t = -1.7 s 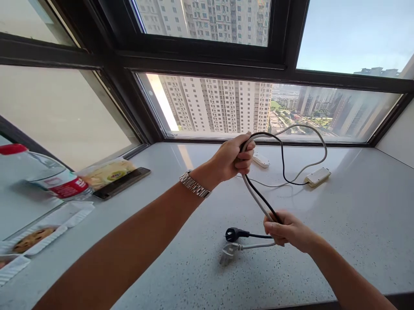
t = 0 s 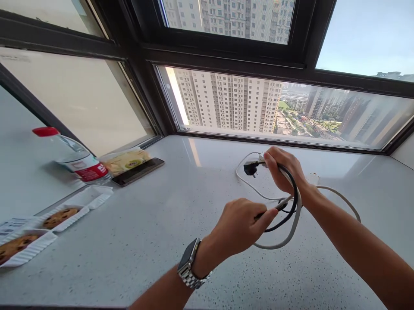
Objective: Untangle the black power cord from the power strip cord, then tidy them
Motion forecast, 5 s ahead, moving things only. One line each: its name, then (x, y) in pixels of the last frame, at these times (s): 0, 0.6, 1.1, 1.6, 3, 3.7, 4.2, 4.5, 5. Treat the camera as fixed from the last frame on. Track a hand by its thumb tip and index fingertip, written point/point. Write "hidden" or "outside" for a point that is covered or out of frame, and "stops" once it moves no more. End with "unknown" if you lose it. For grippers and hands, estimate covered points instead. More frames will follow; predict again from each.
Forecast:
black and grey power cords: (291, 211) (281, 222) (267, 228) (272, 225) (273, 238) (273, 224) (277, 204) (275, 208) (261, 216)
large cream power strip: (313, 180) (313, 180) (313, 180) (313, 180) (313, 180) (300, 220) (312, 223) (301, 223) (322, 228)
left hand: (276, 212)/(252, 228) (255, 195)/(250, 203) (253, 195)/(258, 199) (267, 225)/(269, 194) (276, 212)/(273, 215) (154, 129)/(141, 171) (165, 138)/(149, 165) (230, 184)/(216, 192) (224, 175)/(220, 193)
right hand: (263, 155)/(268, 166) (274, 187)/(271, 204) (266, 201)/(260, 213) (276, 197)/(270, 207) (281, 202)/(254, 213) (329, 236)/(348, 237) (318, 240)/(333, 247) (305, 230)/(310, 232) (259, 227)/(267, 203)

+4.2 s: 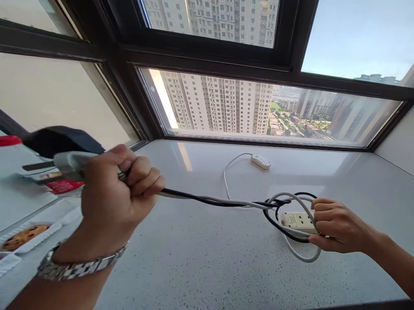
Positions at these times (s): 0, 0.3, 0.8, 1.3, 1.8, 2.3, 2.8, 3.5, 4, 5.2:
black and grey power cords: (267, 207) (267, 211) (253, 220) (248, 207) (251, 200) (258, 190) (265, 188) (255, 178) (244, 173) (203, 156)
large cream power strip: (299, 223) (292, 224) (313, 228) (286, 226) (299, 235) (296, 229) (301, 226) hidden hidden (231, 149)
small white power strip: (261, 162) (261, 162) (261, 162) (261, 162) (261, 162) (261, 162) (261, 162) (261, 162) hidden (184, 152)
left hand: (147, 145)/(129, 174) (219, 189)/(205, 198) (211, 181)/(208, 199) (168, 170)/(166, 189) (173, 165)/(168, 181) (202, 171)/(213, 180) (224, 193)/(233, 218) (239, 197)/(235, 180) (243, 215)/(249, 196) (256, 207)/(261, 204)
right hand: (308, 240)/(322, 246) (298, 231)/(302, 232) (251, 231)/(260, 206) (262, 213)/(261, 201) (279, 206)/(279, 194) (293, 235)/(299, 201) (310, 236)/(313, 216) unknown

